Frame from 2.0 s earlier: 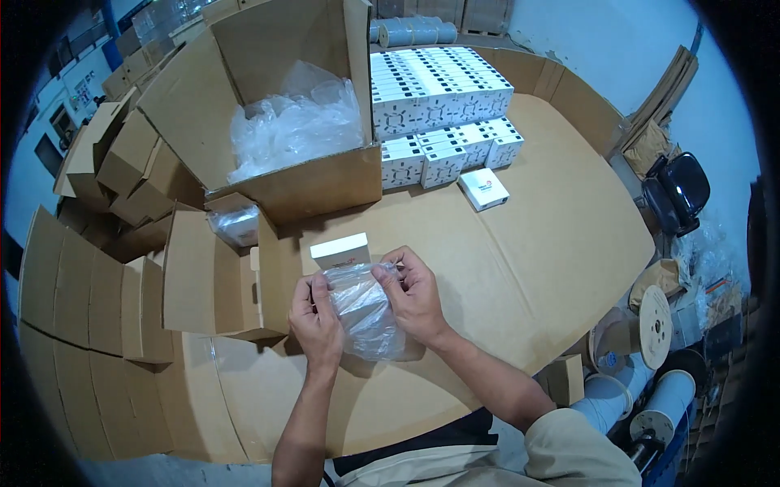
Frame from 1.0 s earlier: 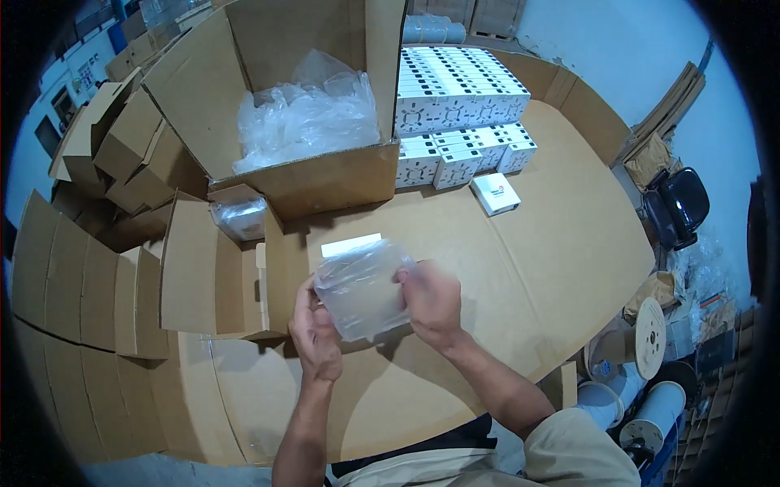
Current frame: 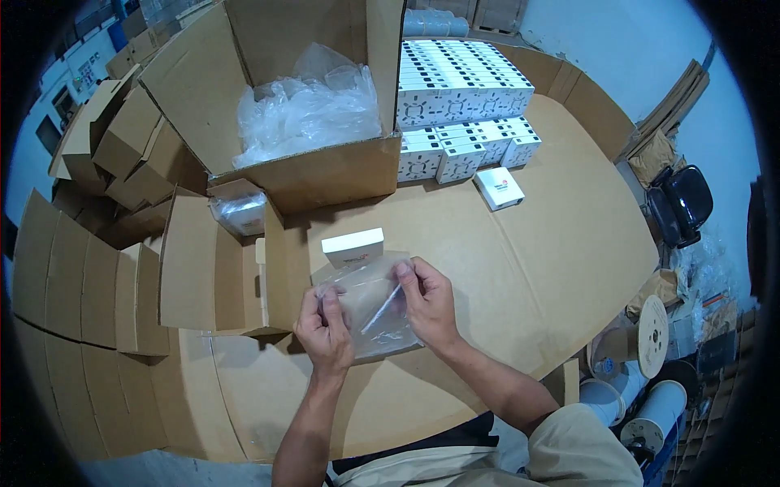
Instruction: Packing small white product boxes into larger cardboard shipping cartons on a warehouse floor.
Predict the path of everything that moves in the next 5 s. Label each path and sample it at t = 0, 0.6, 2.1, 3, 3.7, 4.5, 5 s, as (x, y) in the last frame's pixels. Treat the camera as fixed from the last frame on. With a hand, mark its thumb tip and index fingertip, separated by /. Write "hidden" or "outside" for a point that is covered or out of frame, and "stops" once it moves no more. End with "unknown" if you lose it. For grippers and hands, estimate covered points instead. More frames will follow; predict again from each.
small white product box with logo: (353, 248) (353, 248) (353, 248) (353, 248) (353, 248) (372, 245) (387, 213)
left hand: (329, 291)/(341, 294) (323, 291)/(333, 292) (386, 310)/(365, 285) (383, 310)/(360, 286) (376, 311)/(359, 296) (374, 312)/(353, 293) (373, 310)/(352, 289)
right hand: (398, 265)/(387, 279) (394, 266)/(391, 283) (390, 290)/(386, 267) (389, 297)/(382, 290) (401, 244)/(394, 220) (397, 251)/(388, 226) (417, 233)/(429, 220)

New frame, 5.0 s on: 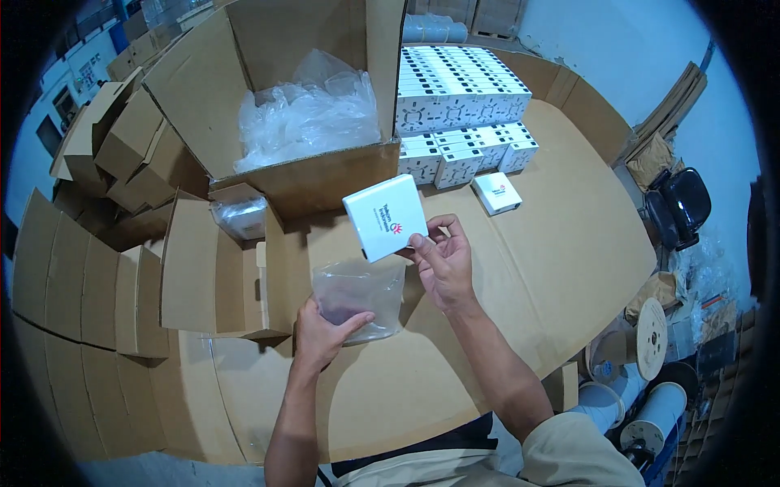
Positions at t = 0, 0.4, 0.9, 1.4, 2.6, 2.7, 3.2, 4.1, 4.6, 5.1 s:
clear plastic bag: (360, 300) (358, 305) (360, 309) (363, 313) (357, 297) (356, 291) (352, 274) (357, 283) (356, 278) (353, 274)
small white product box with logo: (386, 218) (373, 239) (365, 258) (365, 272) (356, 300) (355, 296) (356, 282) (358, 284) (358, 282) (355, 278)
left hand: (372, 314)/(351, 293) (368, 314)/(348, 294) (369, 313)/(349, 291) (356, 297)/(345, 282) (314, 275)/(330, 271) (315, 277)/(332, 270) (343, 286)/(323, 256) (338, 286)/(341, 284) (331, 269)/(319, 288) (328, 261)/(319, 277)
right hand: (415, 237)/(427, 224) (407, 247)/(418, 234) (396, 253)/(402, 238) (392, 254)/(393, 244) (384, 257)/(376, 255) (388, 257)/(379, 254) (387, 260)/(380, 239) (382, 280)/(376, 276) (376, 263)/(386, 266) (378, 277)/(371, 266)

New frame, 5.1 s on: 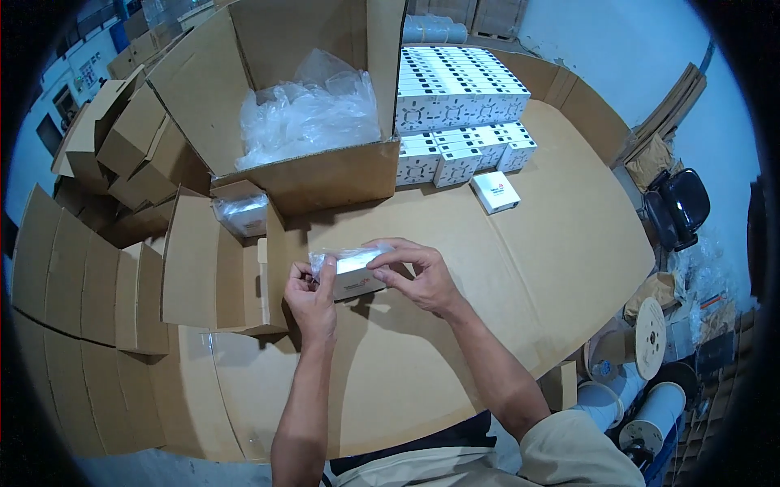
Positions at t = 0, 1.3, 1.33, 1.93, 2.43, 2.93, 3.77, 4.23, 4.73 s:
clear plastic bag: (353, 270) (359, 274) (357, 274) (362, 276) (317, 215) (247, 198) (237, 207) (230, 208) (233, 221)
small white product box with logo: (356, 274) (359, 275) (357, 275) (363, 278) (320, 217) (250, 198) (239, 208) (232, 212) (235, 224)
left hand: (329, 258)/(320, 273) (355, 279)/(346, 262) (356, 279)/(346, 262) (369, 282)/(353, 256) (373, 365)/(351, 331) unknown
right hand: (379, 273)/(372, 262) (377, 273)/(371, 254) (377, 274)/(371, 254) (390, 278)/(380, 258) (357, 222)/(354, 204) (288, 199)/(286, 183) (283, 201)/(262, 189) (279, 204)/(252, 198) (266, 214)/(253, 206)

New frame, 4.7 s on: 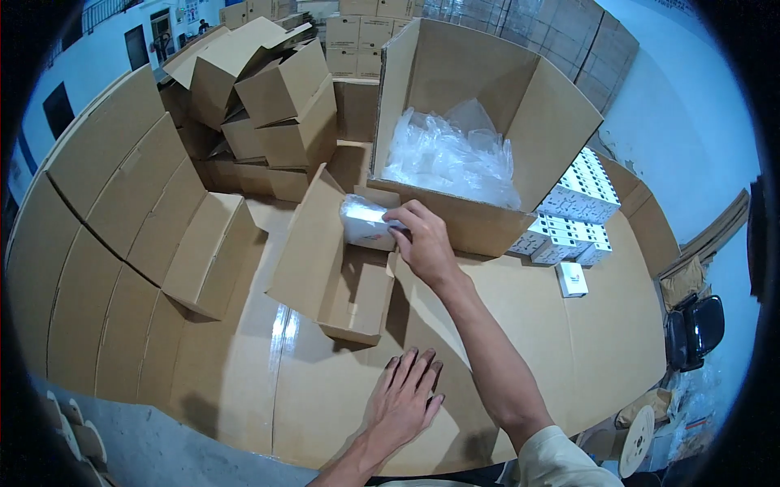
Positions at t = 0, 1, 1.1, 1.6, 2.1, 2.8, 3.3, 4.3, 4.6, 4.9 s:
small white product box with logo: (553, 251) (553, 251) (553, 251) (553, 251) (553, 259) (517, 287) (467, 274) (457, 292) (465, 293) (465, 293)
left hand: (442, 397)/(439, 365) (437, 373)/(436, 338) (438, 359)/(440, 327) (445, 320)/(449, 294) (445, 319)/(448, 293) (452, 306)/(453, 291) (429, 279)/(427, 273) (428, 304)/(424, 278) (432, 312)/(428, 269) (482, 199)/(483, 181)
right hand: (395, 229)/(388, 217) (442, 272)/(441, 241) (465, 278)/(465, 253) (548, 265)/(560, 236) (553, 268)/(559, 250) (515, 298)/(515, 277) (477, 304)/(476, 286) (470, 311)/(478, 286) (486, 316)/(490, 290) (484, 317)/(489, 297)

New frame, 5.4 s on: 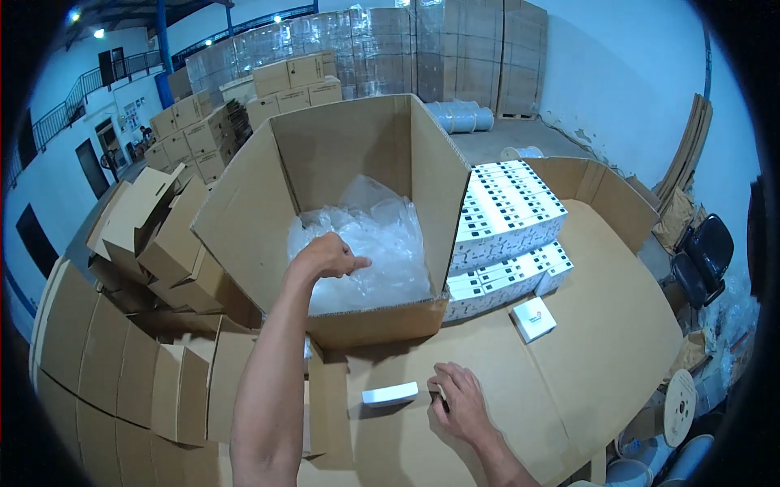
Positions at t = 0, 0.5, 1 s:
clear plastic bag: (368, 264) (352, 234) (362, 321)
left hand: (369, 264)/(346, 274) (329, 203)/(321, 202) (311, 303)/(302, 301)
right hand: (439, 400)/(435, 384) (435, 397)/(431, 382) (448, 370)/(448, 355)

